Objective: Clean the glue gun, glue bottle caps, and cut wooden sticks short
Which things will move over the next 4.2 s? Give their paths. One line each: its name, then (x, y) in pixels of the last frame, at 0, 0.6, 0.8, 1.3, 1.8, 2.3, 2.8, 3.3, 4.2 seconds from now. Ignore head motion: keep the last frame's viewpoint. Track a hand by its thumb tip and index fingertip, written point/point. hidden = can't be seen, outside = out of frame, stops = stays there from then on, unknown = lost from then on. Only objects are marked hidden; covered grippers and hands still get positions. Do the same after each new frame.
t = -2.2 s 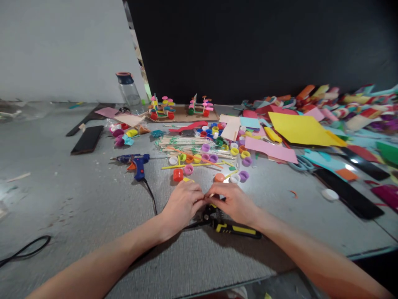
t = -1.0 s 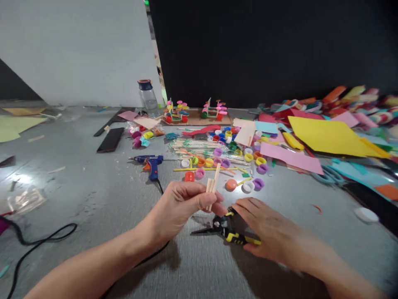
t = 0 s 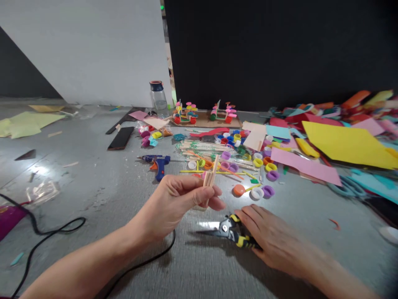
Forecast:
black and yellow snips: (235, 232) (260, 223) (260, 225) (260, 223) (258, 220) (257, 222) (255, 219) (254, 215) (254, 215)
bunch of short wooden sticks: (208, 183) (228, 206) (227, 208) (225, 206) (224, 204) (224, 205) (224, 199) (222, 193) (223, 193)
left hand: (217, 187)/(225, 194) (236, 217)/(239, 236) (236, 218)/(237, 238) (233, 215)/(234, 235) (232, 212)/(232, 229) (230, 213)/(228, 233) (231, 206)/(228, 214) (225, 199)/(224, 205) (226, 199)/(224, 209)
right hand: (254, 241)/(235, 220) (270, 243)/(248, 206) (270, 243)/(251, 208) (267, 243)/(248, 206) (263, 241)/(246, 209) (262, 237)/(245, 211) (258, 233)/(243, 208) stops

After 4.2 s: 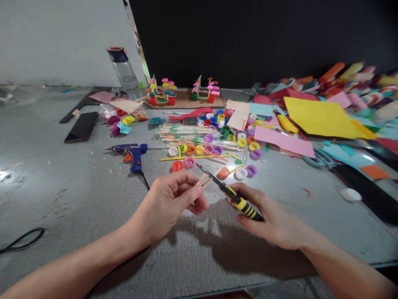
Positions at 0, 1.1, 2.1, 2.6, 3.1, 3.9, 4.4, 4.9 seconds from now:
right hand: (240, 215)/(226, 195) (239, 215)/(228, 198) (235, 216)/(226, 199) (233, 214)/(225, 194) (232, 219)/(223, 190) (235, 219)/(227, 192) (238, 219)/(228, 196) (236, 213)/(227, 194)

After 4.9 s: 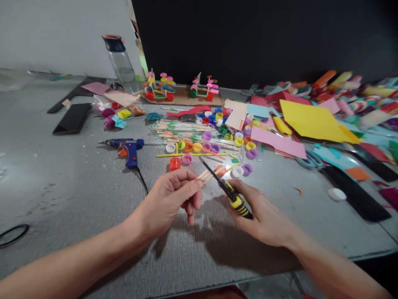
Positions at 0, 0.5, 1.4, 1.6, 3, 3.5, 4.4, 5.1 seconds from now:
black and yellow snips: (233, 198) (223, 207) (219, 206) (219, 206) (219, 206) (222, 206) (219, 201) (221, 206)
bunch of short wooden sticks: (204, 177) (197, 172) (212, 192) (210, 191) (207, 196) (195, 182) (178, 185) (182, 192)
left hand: (208, 182)/(202, 193) (196, 177)/(196, 182) (210, 197)/(209, 199) (208, 195)/(204, 199) (211, 199)/(204, 205) (200, 186)/(190, 194) (181, 187)/(183, 197) (183, 190)/(190, 200)
right hand: (232, 211)/(224, 191) (233, 222)/(223, 198) (223, 194)/(225, 202) (221, 193)/(222, 201) (220, 194)/(215, 196) (237, 220)/(226, 200) (223, 214)/(204, 194) (221, 216)/(207, 205)

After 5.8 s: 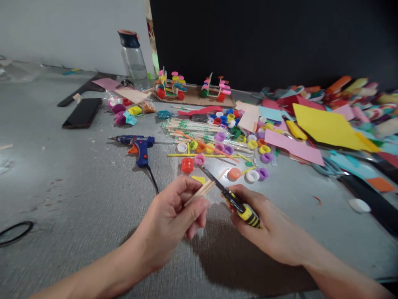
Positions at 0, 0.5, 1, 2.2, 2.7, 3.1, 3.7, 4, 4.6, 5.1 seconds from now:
black and yellow snips: (239, 207) (239, 209) (237, 209) (239, 210) (242, 201) (239, 197) stops
bunch of short wooden sticks: (201, 192) (200, 192) (202, 194) (205, 193) (199, 186) (197, 187) (213, 204) (212, 199) (210, 194) (220, 208)
left hand: (211, 198)/(206, 199) (204, 191)/(203, 206) (206, 195)/(205, 210) (205, 194)/(209, 211) (199, 186)/(199, 202) (194, 191)/(198, 201) (210, 209)/(211, 214) (211, 207)/(210, 217) (215, 196)/(213, 204) (225, 216)/(229, 232)
right hand: (236, 215)/(227, 205) (235, 217)/(226, 204) (237, 222)/(227, 211) (237, 220)/(232, 215) (234, 212)/(230, 187) (236, 211)/(239, 188) (231, 206)/(220, 202) (230, 199)/(226, 209) (251, 164)/(241, 164) (221, 207)/(222, 213)

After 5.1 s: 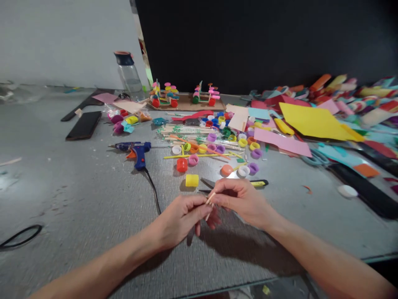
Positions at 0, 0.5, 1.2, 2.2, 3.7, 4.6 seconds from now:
black and yellow snips: (229, 186) (229, 186) (229, 186) (229, 186) (233, 193) (236, 195)
bunch of short wooden sticks: (210, 199) (208, 212) (214, 210) (218, 208) (207, 203) (202, 200)
left hand: (215, 206)/(220, 220) (208, 212)/(207, 222) (215, 219)/(210, 233) (223, 221)/(218, 233) (215, 212)/(220, 219) (206, 202)/(209, 208)
right hand: (209, 197)/(212, 204) (209, 214)/(208, 218) (210, 214)/(212, 221) (211, 214)/(222, 216) (250, 208)/(240, 191) (242, 207)/(229, 181)

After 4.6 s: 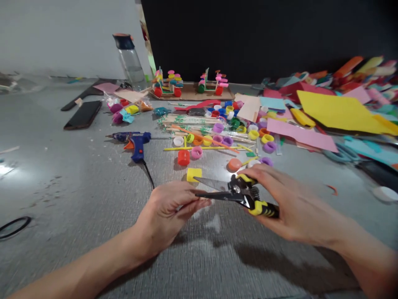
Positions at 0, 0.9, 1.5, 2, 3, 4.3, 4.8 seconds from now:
black and yellow snips: (245, 193) (253, 192) (248, 204) (250, 203) (248, 207) (250, 208) (251, 210)
bunch of short wooden sticks: (204, 198) (207, 195) (210, 202) (210, 205) (213, 207) (212, 216) (212, 213)
left hand: (209, 200)/(212, 207) (207, 198)/(210, 208) (205, 204)/(214, 208) (211, 206)/(214, 216) (216, 217)/(221, 230) (216, 220)/(217, 235) (214, 221)/(214, 233)
right hand: (252, 207)/(237, 176) (257, 205)/(248, 186) (259, 215)/(246, 191) (264, 211)/(255, 202) (258, 221)/(244, 198) (262, 220)/(247, 202) (263, 221)/(252, 208)

